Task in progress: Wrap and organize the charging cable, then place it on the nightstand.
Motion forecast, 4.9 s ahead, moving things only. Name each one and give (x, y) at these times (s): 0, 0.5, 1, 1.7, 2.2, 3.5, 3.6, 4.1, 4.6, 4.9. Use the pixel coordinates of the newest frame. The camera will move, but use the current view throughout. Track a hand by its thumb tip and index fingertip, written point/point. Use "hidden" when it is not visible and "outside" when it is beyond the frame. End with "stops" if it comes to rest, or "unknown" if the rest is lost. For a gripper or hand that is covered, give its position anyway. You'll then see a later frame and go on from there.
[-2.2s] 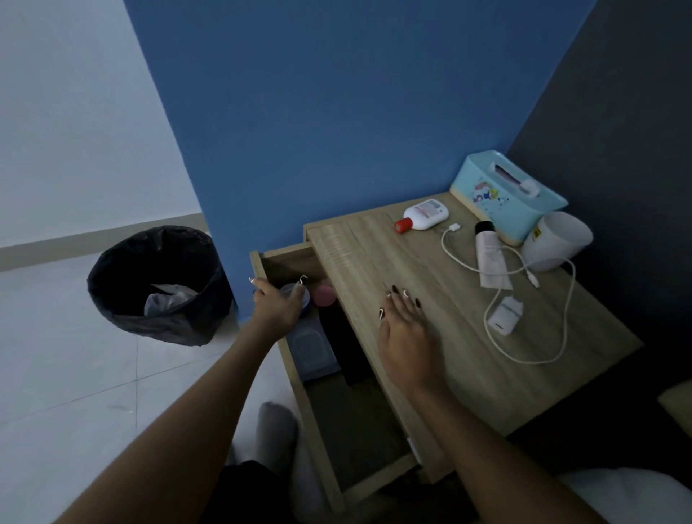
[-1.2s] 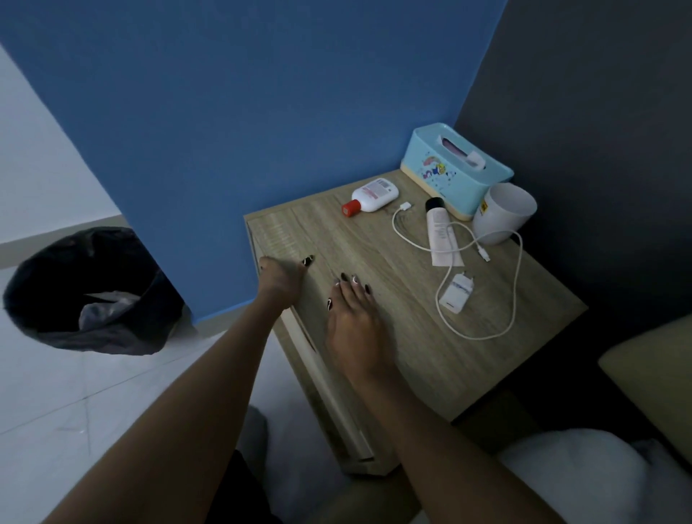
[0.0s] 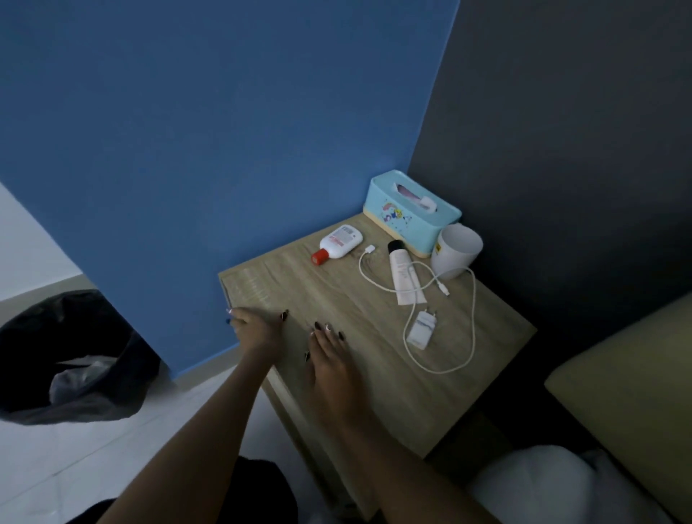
white charging cable: (430, 294) (430, 294) (438, 276) (516, 6) (432, 99) outside outside (205, 36) outside outside
left hand: (275, 307)/(235, 310) (415, 286)/(412, 263) (413, 263)/(414, 256) (395, 10)/(413, 30) outside outside unknown
right hand: (310, 357)/(306, 342) (454, 292)/(461, 272) (465, 288)/(463, 298) outside (407, 24)/outside outside outside (159, 7)/(151, 44) outside outside

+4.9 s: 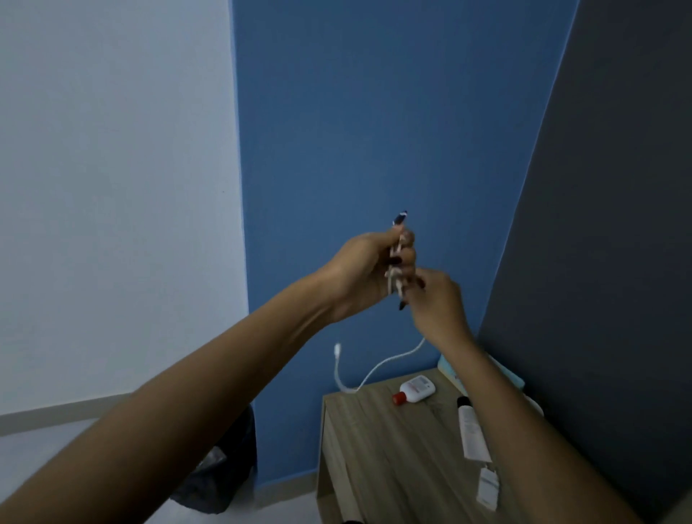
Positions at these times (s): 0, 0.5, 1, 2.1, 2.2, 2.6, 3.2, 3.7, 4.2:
white charging cable: (396, 279) (357, 286) (383, 273) (387, 295) (383, 288) (374, 281) (352, 275) (348, 274) (358, 272)
left hand: (405, 229)/(405, 246) (354, 277)/(346, 296) (387, 236)/(389, 253) (394, 259)/(374, 293) (377, 250)/(376, 283) (358, 255)/(369, 268) (334, 254)/(345, 268) (333, 256)/(345, 267) (343, 260)/(350, 266)
right hand: (404, 269)/(410, 300) (397, 305)/(381, 305) (369, 306)/(366, 307) (384, 280)/(371, 292) (388, 274)/(380, 280) (378, 307)/(377, 331) (367, 302)/(371, 320) (354, 307)/(348, 290) (359, 290)/(379, 261)

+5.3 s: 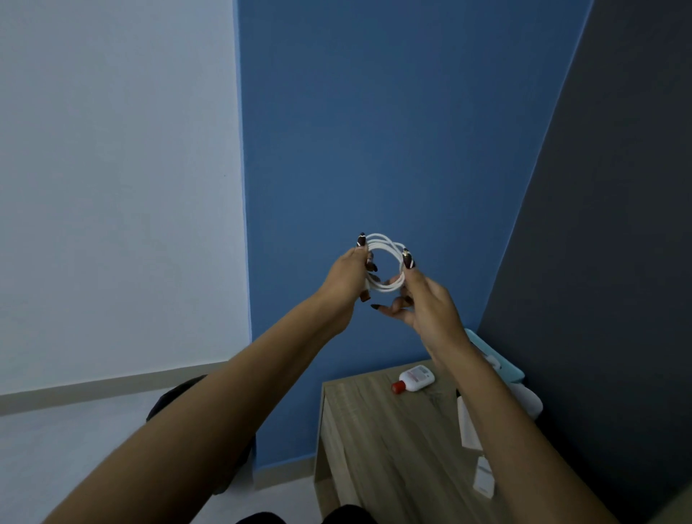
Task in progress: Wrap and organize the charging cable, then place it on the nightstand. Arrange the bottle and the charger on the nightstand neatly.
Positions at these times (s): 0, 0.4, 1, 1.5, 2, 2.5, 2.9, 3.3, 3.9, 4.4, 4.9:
white charging cable: (384, 263) (400, 256) (402, 290) (432, 309) (453, 338) (542, 451) (566, 488) (554, 494) stops
left hand: (364, 248)/(376, 263) (379, 238)/(388, 251) (390, 266)/(396, 283) (417, 299)/(425, 297) (440, 324)/(445, 324) (454, 420)/(453, 408) (459, 433)/(452, 416) (452, 440)/(449, 417) (451, 447)/(446, 424) (445, 456)/(443, 434) (494, 493)/(476, 454)
right hand: (403, 268)/(388, 284) (428, 268)/(421, 291) (417, 292)/(409, 287) (446, 305)/(447, 304) (468, 344)/(465, 336) (556, 458)/(555, 454) (578, 502)/(575, 505) (577, 500)/(581, 504) (507, 499)/(512, 493) (508, 511)/(518, 507) (504, 518)/(517, 509)

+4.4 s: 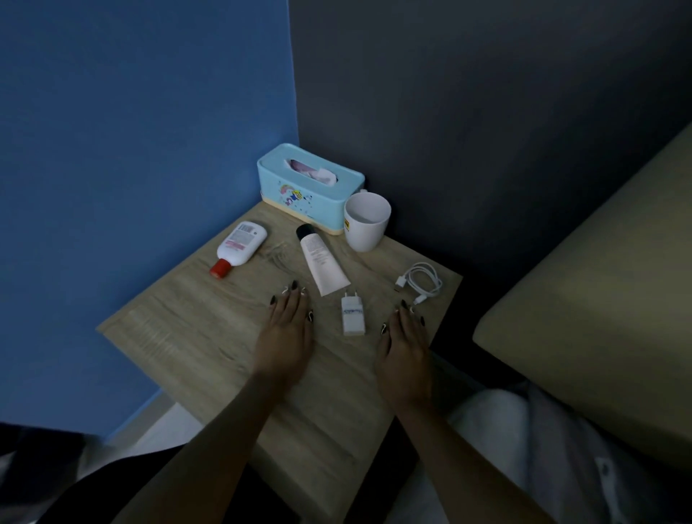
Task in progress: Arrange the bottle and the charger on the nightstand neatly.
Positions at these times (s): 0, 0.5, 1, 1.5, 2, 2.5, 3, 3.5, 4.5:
white charger plug: (353, 314) (353, 313) (363, 297) (388, 262) stops
pale pink tube with black cap: (321, 260) (321, 260) (321, 260) (321, 260) (321, 260) (321, 260) (321, 260) (312, 248) (303, 227)
left hand: (310, 316)/(302, 288) (372, 328)/(343, 293) (369, 312)/(353, 287) (390, 276)/(379, 265) (389, 276)/(376, 269) (387, 278)/(366, 265) (271, 308)/(261, 301) (254, 255)/(217, 219) (247, 238)/(221, 201)
right hand: (389, 331)/(395, 315) (386, 335)/(395, 317) (386, 335)/(394, 319) (385, 336)/(395, 316) (386, 337)/(396, 315) (390, 338)/(400, 319) (357, 326)/(361, 318) (301, 267)/(326, 231) (305, 196)/(305, 218)

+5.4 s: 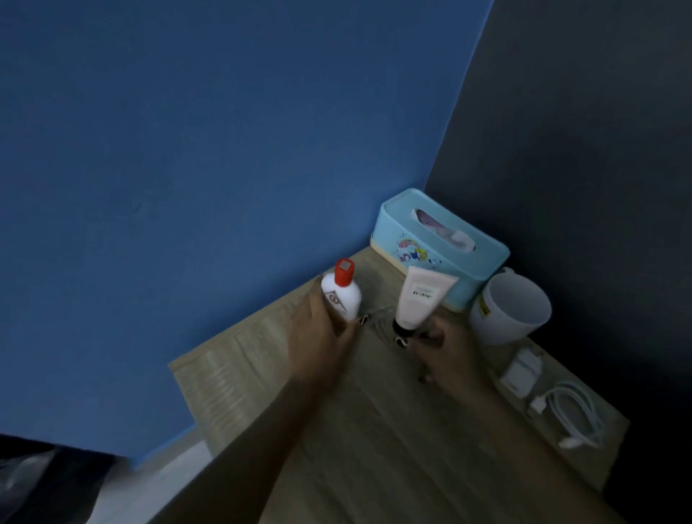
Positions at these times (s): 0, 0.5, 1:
white bottle with red cap: (342, 294) (377, 244) (373, 240)
pale pink tube with black cap: (419, 300) (417, 262) (421, 252)
left hand: (363, 316)/(323, 280) (386, 271)/(364, 243) (383, 268)/(362, 241)
right hand: (405, 340)/(409, 324) (398, 290)/(410, 303) (401, 284)/(414, 291)

